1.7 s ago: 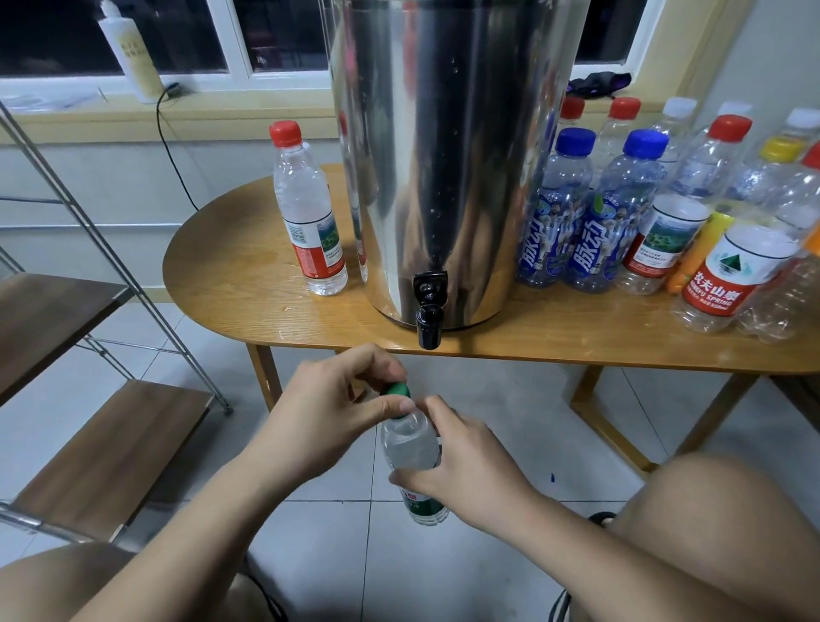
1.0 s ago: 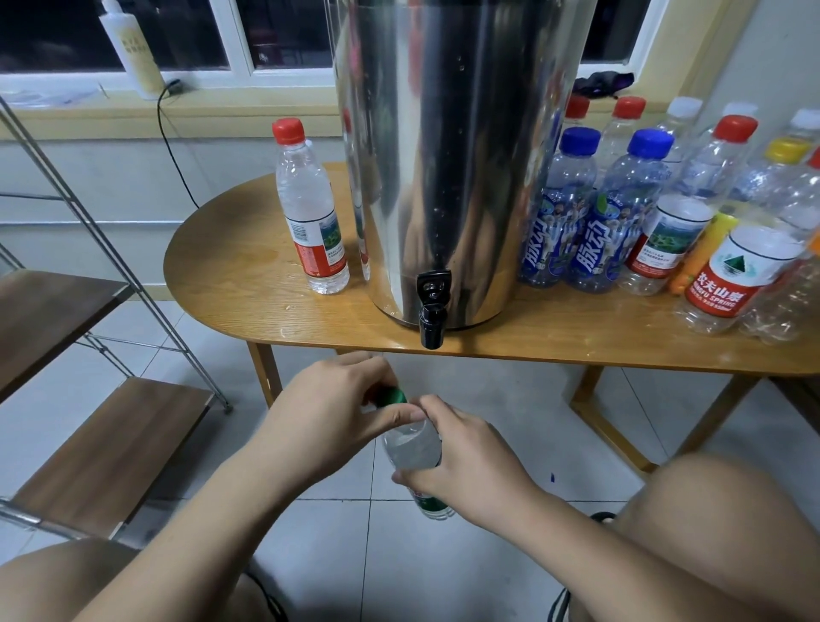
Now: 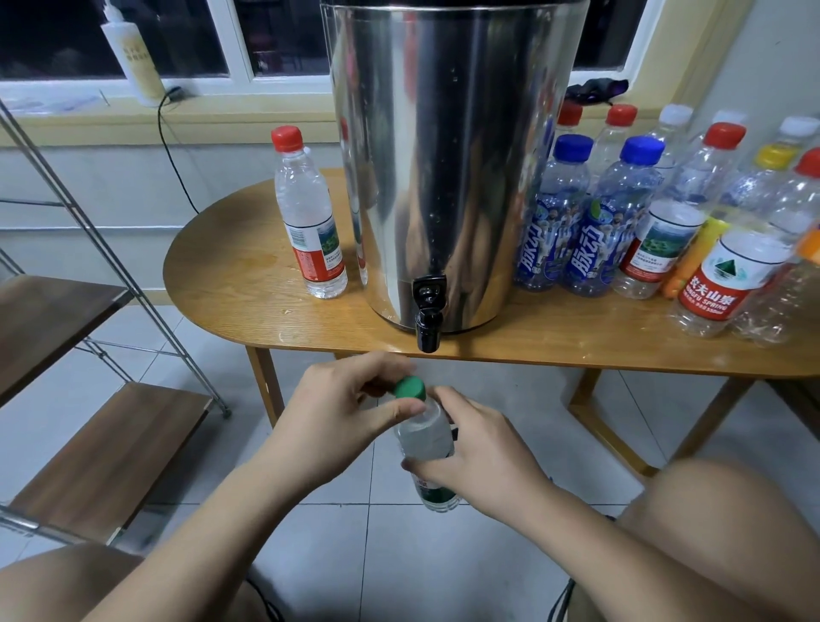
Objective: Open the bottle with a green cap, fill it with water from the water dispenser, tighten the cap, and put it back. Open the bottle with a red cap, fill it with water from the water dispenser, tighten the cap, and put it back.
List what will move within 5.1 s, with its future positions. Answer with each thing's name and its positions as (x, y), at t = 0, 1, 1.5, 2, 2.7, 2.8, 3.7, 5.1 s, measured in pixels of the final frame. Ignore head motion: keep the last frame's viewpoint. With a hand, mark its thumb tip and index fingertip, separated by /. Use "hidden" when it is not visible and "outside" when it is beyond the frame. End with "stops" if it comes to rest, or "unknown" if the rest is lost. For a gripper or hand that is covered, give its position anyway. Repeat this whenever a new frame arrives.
clear water bottle with green label: (427, 446) (408, 373) (301, 264) (319, 240) (320, 226) stops
green bottle cap: (410, 389) (429, 316) (266, 180) (302, 156) (303, 146) stops
clear water bottle with red and white label: (741, 259) (741, 259) (741, 259) (741, 259) (741, 259) (741, 259) (734, 247) (431, 441)
red bottle cap: (810, 163) (810, 163) (810, 163) (810, 163) (810, 163) (810, 163) (791, 158) (406, 363)
left hand: (421, 405)/(415, 369) (420, 428)/(402, 367) (335, 296)/(300, 253) (346, 289)/(302, 233) (345, 314)/(307, 274) (358, 335)/(329, 296) (452, 427)/(444, 395) (426, 377)/(412, 348)
right hand: (404, 462)/(421, 402) (435, 431)/(455, 364) (440, 416)/(444, 384) (444, 417)/(446, 387) (512, 359)/(519, 342) (543, 341)/(552, 326) (676, 284)/(743, 278) (430, 483)/(440, 432)

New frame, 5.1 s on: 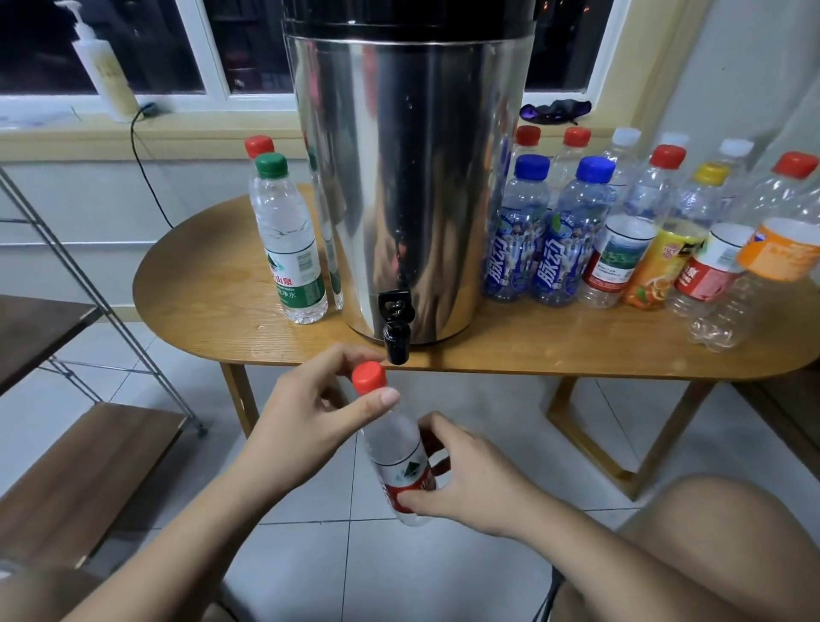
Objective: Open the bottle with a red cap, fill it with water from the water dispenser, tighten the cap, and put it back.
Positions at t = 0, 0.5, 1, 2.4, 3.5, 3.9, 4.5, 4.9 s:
clear water bottle with red and white label: (397, 451) (422, 467) (422, 460) (427, 440) (413, 437) stops
red bottle cap: (369, 376) (391, 400) (374, 404) hidden hidden hidden (347, 339) (347, 339)
left hand: (391, 388)/(380, 361) (390, 416)/(404, 384) (398, 406)/(372, 410) (343, 335)/(331, 318) (383, 324)/(385, 315) stops
right hand: (401, 494)/(412, 443) (394, 477)/(401, 411) (395, 485)/(405, 403) (397, 449)/(423, 389) (384, 447)/(413, 391) (385, 448)/(413, 395) stops

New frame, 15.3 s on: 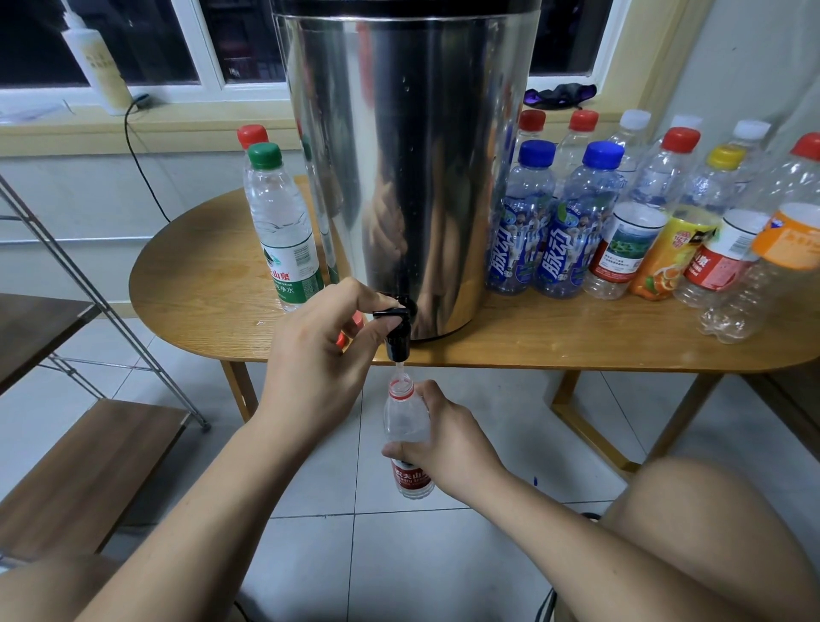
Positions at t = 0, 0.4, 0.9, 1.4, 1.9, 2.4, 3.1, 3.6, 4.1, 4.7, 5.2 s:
clear water bottle with red and white label: (407, 436) (407, 436) (407, 436) (408, 436) (407, 438) (405, 462) (402, 476) (403, 481) stops
red bottle cap: (342, 339) (342, 339) (342, 339) (342, 339) (331, 339) (366, 399) (379, 415) (373, 428) (367, 427) stops
left hand: (389, 321)/(378, 316) (388, 320)/(377, 316) (381, 316)/(384, 290) (344, 319)/(341, 300) (341, 349)/(344, 332) (378, 409)/(373, 380) (402, 432)/(399, 400) (398, 454)/(386, 425) (401, 452)/(376, 428) (398, 446)/(382, 425) (405, 446)/(370, 428)
right hand: (383, 447)/(410, 399) (383, 447)/(410, 399) (382, 446)/(410, 397) (380, 450)/(409, 398) (379, 453)/(408, 397) (377, 480)/(403, 420) (376, 496)/(397, 435) (378, 503)/(394, 438) (376, 508)/(396, 443) stops

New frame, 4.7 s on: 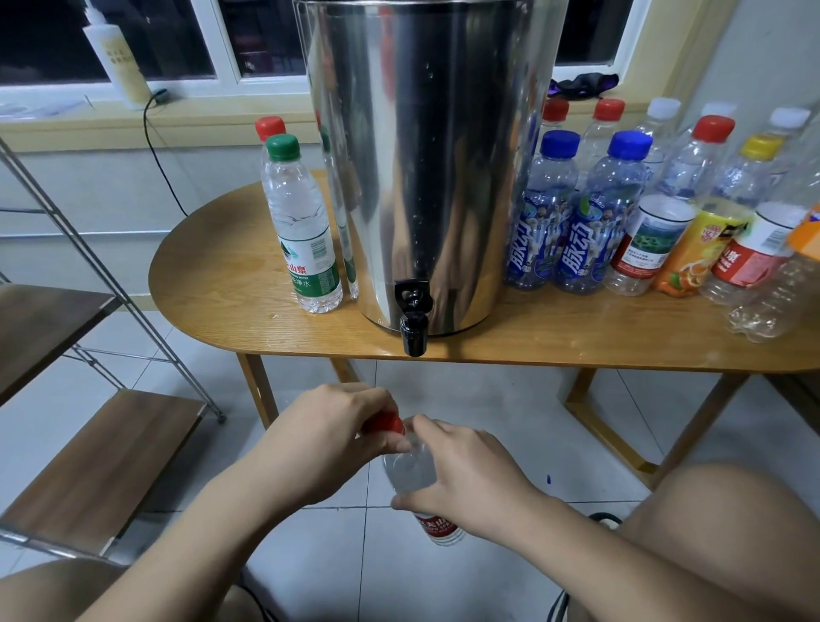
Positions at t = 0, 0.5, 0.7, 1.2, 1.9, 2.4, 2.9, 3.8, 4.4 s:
clear water bottle with red and white label: (415, 477) (413, 476) (416, 475) (429, 447) (446, 420) (308, 311) (248, 249) stops
red bottle cap: (384, 423) (382, 422) (386, 428) (429, 380) (472, 358) (284, 232) (215, 163) stops
left hand: (415, 442)/(398, 420) (422, 442)/(386, 423) (404, 449)/(403, 429) (421, 459)/(407, 381) (447, 466)/(427, 428) (334, 357)/(317, 301) (279, 275)/(240, 250) (385, 385)/(379, 378) (463, 425)/(457, 415)
right hand: (391, 500)/(406, 437) (389, 498)/(410, 440) (393, 499)/(404, 431) (405, 460)/(429, 402) (430, 443)/(452, 376) (430, 426)/(439, 388) (434, 422)/(437, 396) (564, 328)/(572, 316) (766, 287)/outside

